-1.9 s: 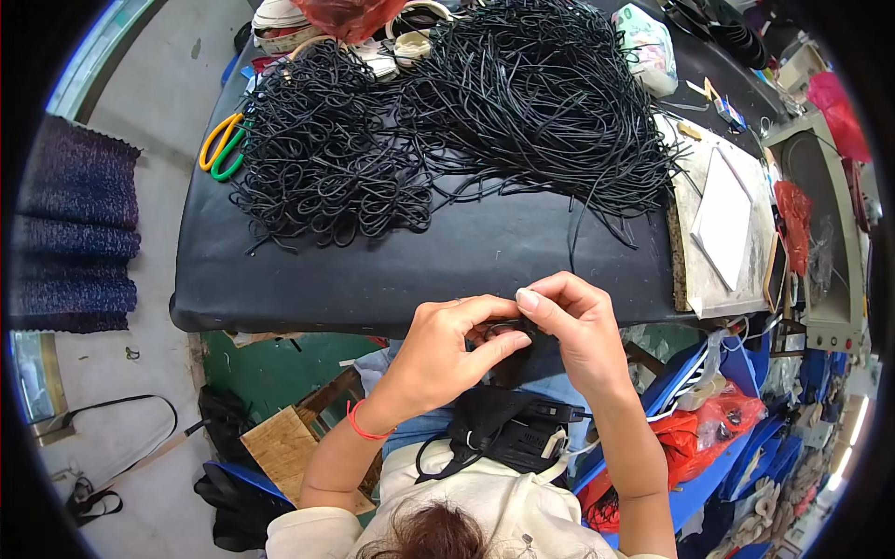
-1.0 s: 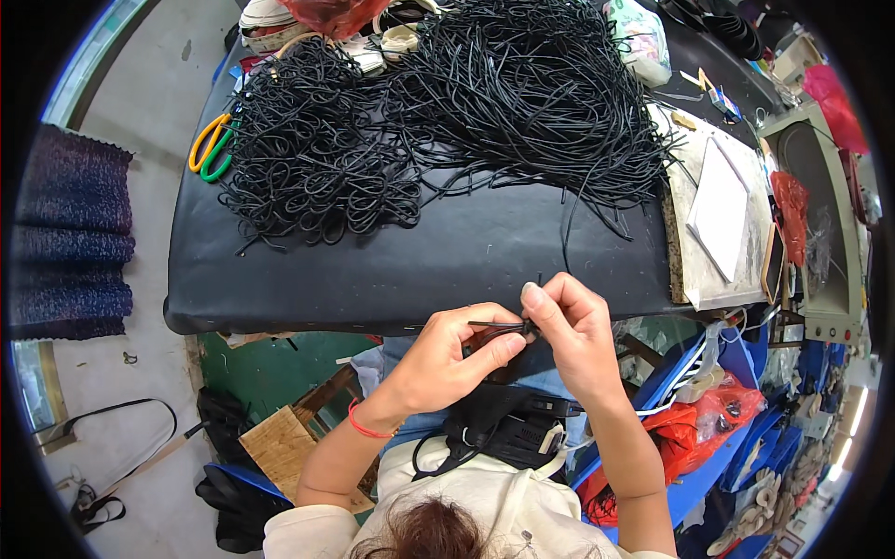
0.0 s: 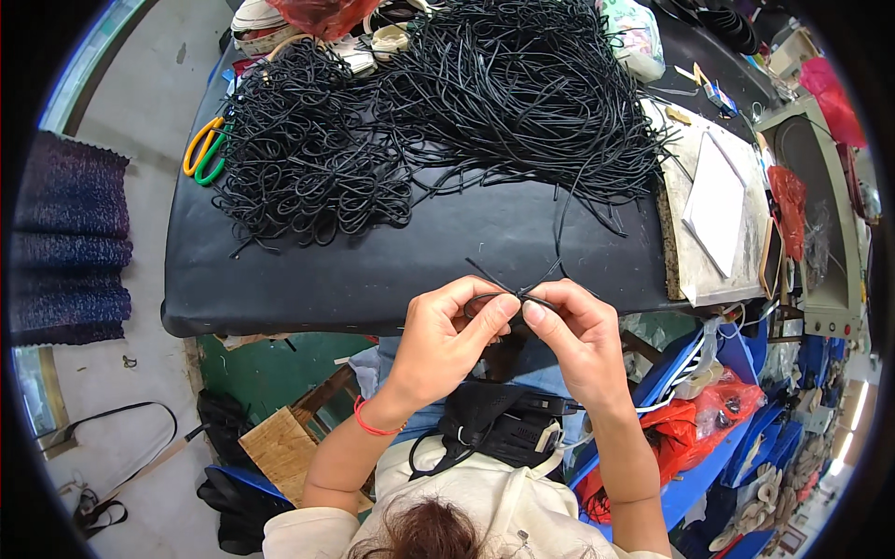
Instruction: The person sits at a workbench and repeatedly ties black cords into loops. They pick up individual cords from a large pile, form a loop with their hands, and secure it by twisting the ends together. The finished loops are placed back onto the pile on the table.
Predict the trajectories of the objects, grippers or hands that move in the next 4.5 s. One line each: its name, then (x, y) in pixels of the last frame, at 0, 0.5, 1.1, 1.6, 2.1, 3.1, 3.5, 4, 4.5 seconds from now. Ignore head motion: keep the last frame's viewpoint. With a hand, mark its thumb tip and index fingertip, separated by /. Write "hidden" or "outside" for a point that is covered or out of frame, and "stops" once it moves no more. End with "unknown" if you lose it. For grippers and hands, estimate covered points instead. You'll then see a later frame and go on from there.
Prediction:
black cord: (558, 235) (558, 235) (558, 235) (558, 235) (569, 215) (482, 240) (436, 261) (478, 262) (498, 285)
left hand: (511, 300)/(511, 304) (518, 309)/(523, 306) (509, 308)/(519, 298) (494, 290)/(510, 284) (417, 193)/(380, 142) (466, 264)/(479, 252) (433, 245)/(449, 246) (480, 272)/(489, 275) (496, 295)/(512, 273)
right hand: (529, 311)/(523, 301) (545, 284)/(530, 291) (574, 265)/(543, 286) (579, 264)/(525, 285) (585, 213)/(574, 193) (511, 279)/(505, 253) (528, 285)/(525, 265) (538, 293)/(537, 270) (515, 301)/(510, 287)

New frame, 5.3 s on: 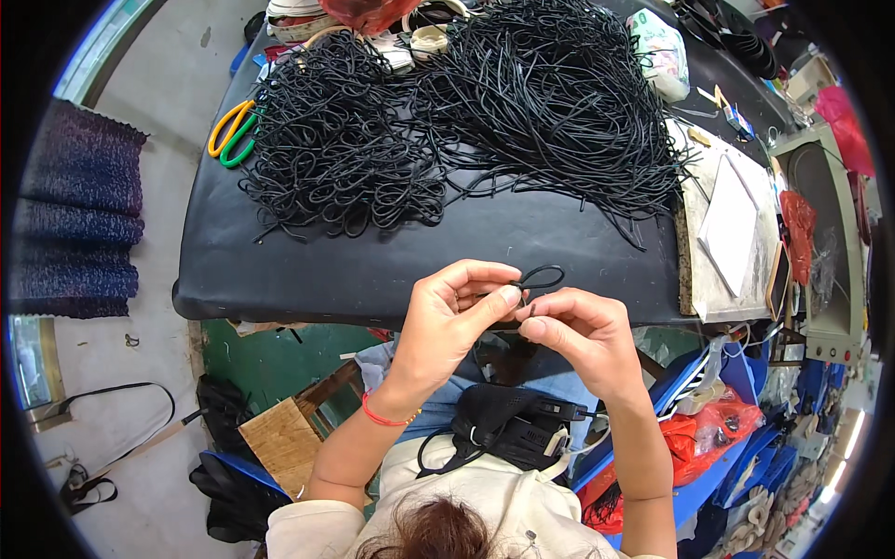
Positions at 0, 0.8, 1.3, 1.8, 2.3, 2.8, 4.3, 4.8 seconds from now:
black cord: (523, 289) (526, 318) (540, 320) (548, 312) (544, 280) (544, 302) stops
left hand: (512, 296)/(517, 275) (520, 328)/(509, 293) (533, 338)/(528, 331) (531, 336)/(536, 324) (546, 298)/(546, 262) (545, 308)/(552, 307) (530, 299)/(536, 300) (532, 306)/(527, 304)
right hand: (530, 327)/(521, 309) (541, 293)/(534, 282) (546, 280)/(545, 294) (562, 269)/(558, 298) (575, 251)/(560, 274) (558, 271)/(551, 284) (564, 292)/(555, 300) (552, 286)/(560, 311)

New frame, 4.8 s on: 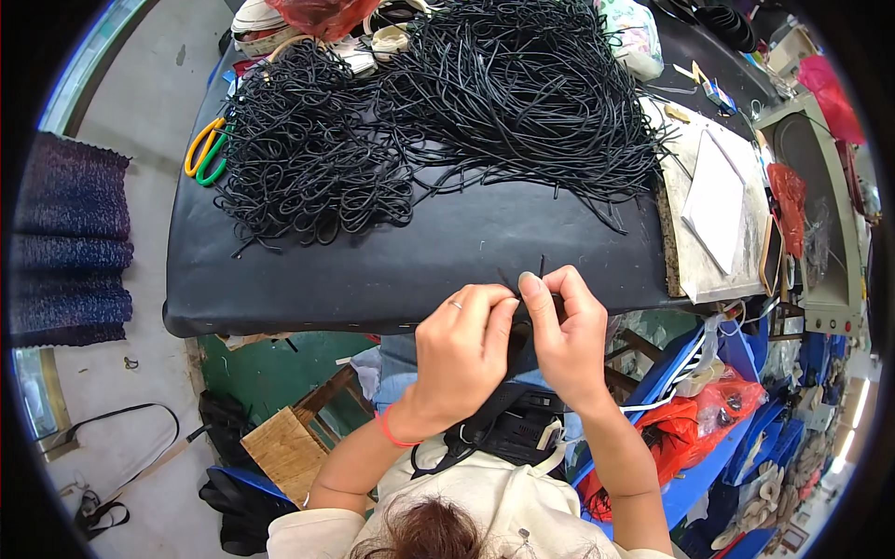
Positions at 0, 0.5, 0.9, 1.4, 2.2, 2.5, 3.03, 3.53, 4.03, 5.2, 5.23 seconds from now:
black cord: (519, 296) (528, 309) (532, 297) (515, 280) (498, 274) (486, 267) hidden hidden hidden hidden hidden
black cord: hidden hidden hidden hidden hidden hidden (500, 216) (484, 236) (495, 247) (513, 292) (508, 285)
left hand: (507, 300)/(502, 298) (521, 317)/(517, 315) (516, 304)/(518, 305) (427, 239)/(505, 271) (487, 278)/(490, 263) (473, 271)/(475, 258) (462, 238)/(471, 200) (472, 254)/(488, 247) (462, 254)/(479, 251) (495, 311)/(506, 297) (493, 304)/(505, 288)
right hand: (527, 278)/(539, 303) (542, 277)/(539, 297) (561, 263)/(541, 283) (580, 253)/(530, 270) (514, 284)/(505, 273) (502, 284)/(493, 273) (518, 220)/(514, 206) (510, 257)/(503, 232) (522, 271)/(517, 253) (540, 268)/(531, 251) (536, 272)/(528, 257)

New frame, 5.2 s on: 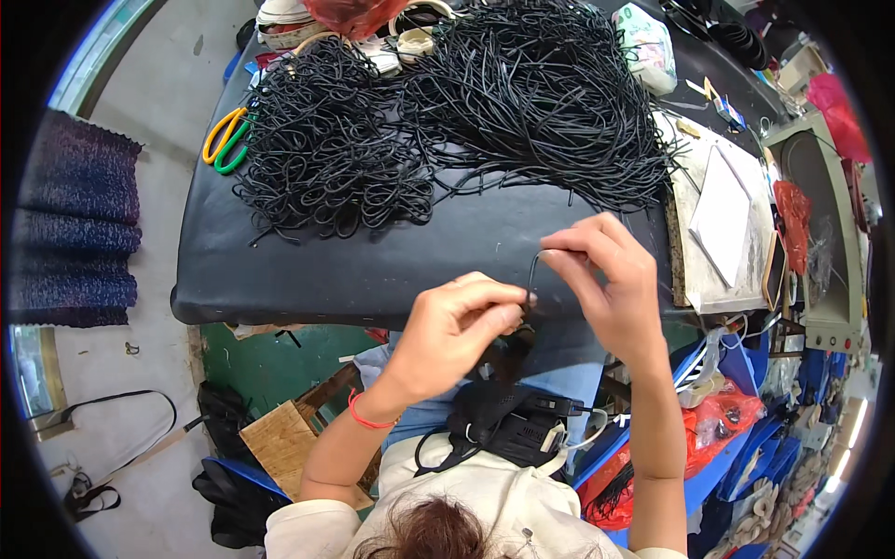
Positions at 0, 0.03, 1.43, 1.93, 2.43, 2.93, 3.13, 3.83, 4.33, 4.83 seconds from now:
black cord: (530, 293) (526, 287) (528, 303) (518, 314) (537, 310) (541, 309) (529, 293) (520, 282) (520, 300) (520, 313)
left hand: (512, 311)/(522, 298) (510, 304)/(522, 289) (523, 316)/(523, 292) (516, 328)/(514, 317) (521, 333)/(529, 322) (531, 324)/(531, 315) (522, 307)/(525, 306) (510, 283)/(516, 285) (520, 308)/(533, 294) (518, 314)/(530, 313)
right hand: (558, 271)/(551, 254) (553, 275)/(547, 260) (530, 265)/(526, 272) (520, 287)/(524, 304) (543, 267)/(542, 289) (544, 266)/(545, 299) (545, 269)/(540, 289) (539, 300)/(521, 291) (531, 275)/(517, 259) (534, 274)/(510, 286)

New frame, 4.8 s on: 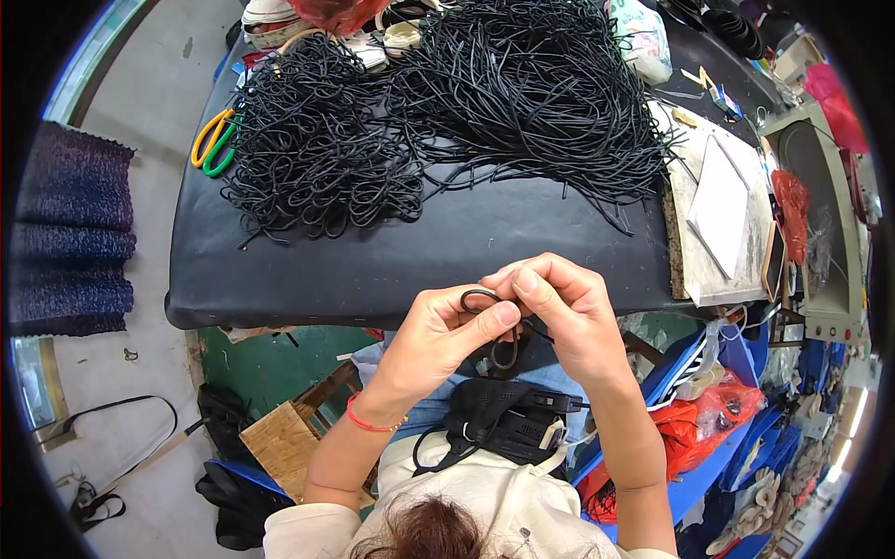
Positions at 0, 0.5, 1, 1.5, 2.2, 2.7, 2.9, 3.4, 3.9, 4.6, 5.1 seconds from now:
black cord: (512, 310) (514, 281) (522, 294) (489, 280) hidden hidden hidden hidden hidden hidden hidden
black cord: hidden hidden hidden hidden (524, 261) (499, 233) (483, 252) (491, 271) (507, 291) (496, 281) (496, 278)
left hand: (509, 311)/(522, 310) (499, 286)/(510, 268) (509, 302)/(515, 284) (471, 266)/(479, 262) (493, 276)/(500, 253) (488, 274)/(506, 271) (476, 261)/(497, 257) (483, 278)/(498, 278) (496, 309)/(507, 289) (485, 292)/(487, 272) (495, 292)/(477, 269)
right hand: (524, 270)/(500, 284) (545, 278)/(534, 264) (534, 308)/(526, 295) (552, 255)/(537, 256) (541, 267)/(534, 252) (541, 252)/(544, 234) (508, 279)/(502, 258) (519, 290)/(514, 268) (538, 273)/(535, 262) (510, 296)/(514, 288) (502, 282)/(524, 276)

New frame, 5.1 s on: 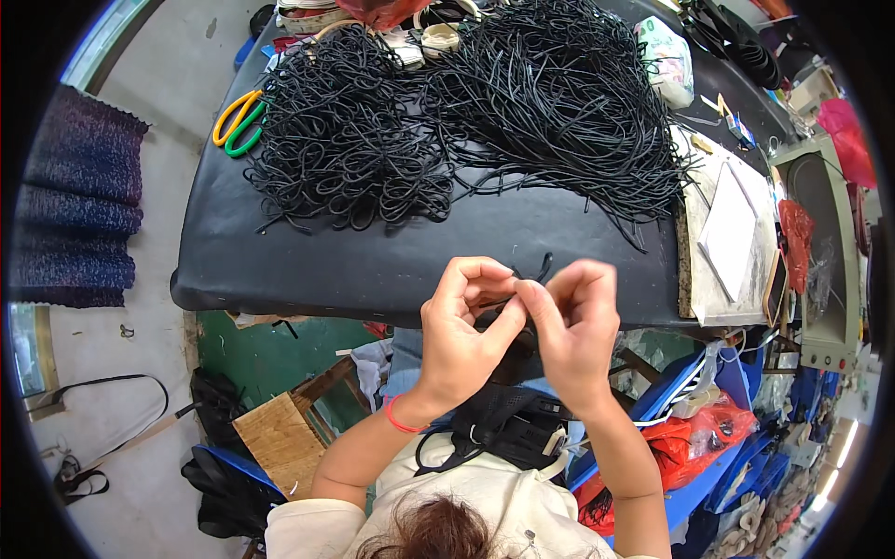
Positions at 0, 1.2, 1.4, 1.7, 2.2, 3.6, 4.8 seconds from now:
black cord: (520, 284) (532, 323) (535, 324) (538, 325) (542, 324) (545, 303) (542, 294)
left hand: (519, 297)/(503, 273) (525, 330)/(521, 303) (529, 338)/(523, 335) (533, 334)/(536, 337) (519, 349)/(528, 330) (546, 301)/(560, 305) (531, 294)/(539, 288)
right hand: (526, 288)/(548, 284) (553, 280)/(537, 311) (543, 292)/(538, 318) (546, 300)/(537, 318) (556, 283)/(558, 323) (564, 286)/(548, 276) (561, 286)/(561, 294)

